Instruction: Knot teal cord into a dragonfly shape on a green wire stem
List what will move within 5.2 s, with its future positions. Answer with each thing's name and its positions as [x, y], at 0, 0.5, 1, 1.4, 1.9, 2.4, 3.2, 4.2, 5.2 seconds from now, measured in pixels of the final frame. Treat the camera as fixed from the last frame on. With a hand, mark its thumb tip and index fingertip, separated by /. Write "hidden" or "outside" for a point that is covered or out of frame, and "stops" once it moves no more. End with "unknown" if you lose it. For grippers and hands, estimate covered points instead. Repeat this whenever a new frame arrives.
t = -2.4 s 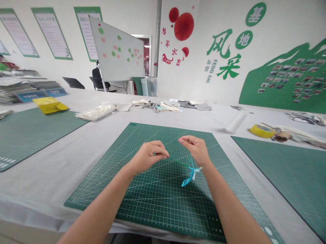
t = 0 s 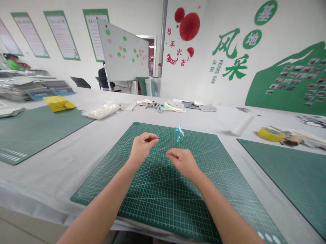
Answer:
teal cord dragonfly on green wire stem: [178, 132] [178, 141] [182, 166] [193, 167] [193, 165] [183, 166] [180, 156] [167, 125] [177, 131]
left hand: [158, 140]/[158, 140] [156, 142]/[159, 143] [165, 152]/[167, 156] [168, 153]/[170, 157] [167, 152]/[172, 153] [164, 151]/[170, 154] [160, 146]/[165, 148] [158, 140]/[158, 137] [166, 147]/[165, 145]
right hand: [169, 155]/[166, 159] [165, 158]/[162, 163] [179, 145]/[176, 147] [181, 143]/[181, 145] [177, 146]/[178, 149] [184, 142]/[184, 144] [226, 130]/[225, 126] [205, 136]/[202, 130] [168, 149]/[165, 153]

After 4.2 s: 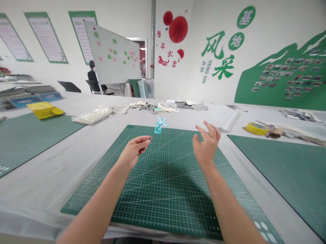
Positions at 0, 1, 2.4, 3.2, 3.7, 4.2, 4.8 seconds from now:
teal cord dragonfly on green wire stem: [159, 126] [169, 132] [177, 164] [170, 134] [169, 143] [184, 173] [172, 137]
left hand: [151, 142]/[151, 139] [159, 148]/[159, 146] [159, 150]/[162, 153] [151, 141]/[152, 142] [152, 143]/[154, 144] [162, 155]/[165, 157] [152, 142]/[153, 143]
right hand: [196, 134]/[193, 129] [162, 150]/[159, 154] [173, 144]/[171, 145] [160, 156]/[157, 159] [162, 154]/[158, 156] [176, 143]/[174, 145] [160, 156]/[157, 160]

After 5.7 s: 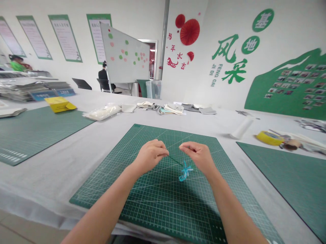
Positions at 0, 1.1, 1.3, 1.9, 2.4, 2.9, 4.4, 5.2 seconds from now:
teal cord dragonfly on green wire stem: [184, 171] [179, 147] [167, 148] [192, 170] [190, 170] [168, 136] [180, 138] [188, 140]
left hand: [167, 154]/[169, 157] [159, 145]/[162, 145] [161, 146]/[164, 148] [169, 152]/[172, 155] [167, 152]/[173, 154] [157, 142]/[157, 140] [169, 149]/[168, 147] [167, 150]/[169, 153]
right hand: [181, 147]/[179, 150] [167, 157]/[163, 159] [172, 153]/[167, 155] [182, 147]/[181, 149] [178, 148]/[178, 151] [199, 140]/[197, 142] [169, 147]/[169, 148] [173, 146]/[171, 147]

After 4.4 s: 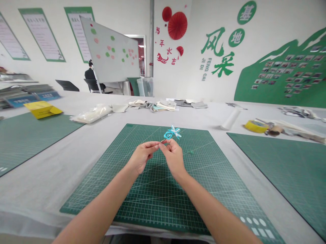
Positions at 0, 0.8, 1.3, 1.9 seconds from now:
teal cord dragonfly on green wire stem: [171, 134] [179, 135] [173, 131] [166, 137]
left hand: [160, 146]/[161, 145] [159, 148]/[162, 150] [154, 144]/[155, 150] [148, 140]/[151, 140]
right hand: [161, 144]/[161, 145] [164, 143]/[163, 145] [161, 147]/[157, 148] [167, 145]/[164, 145]

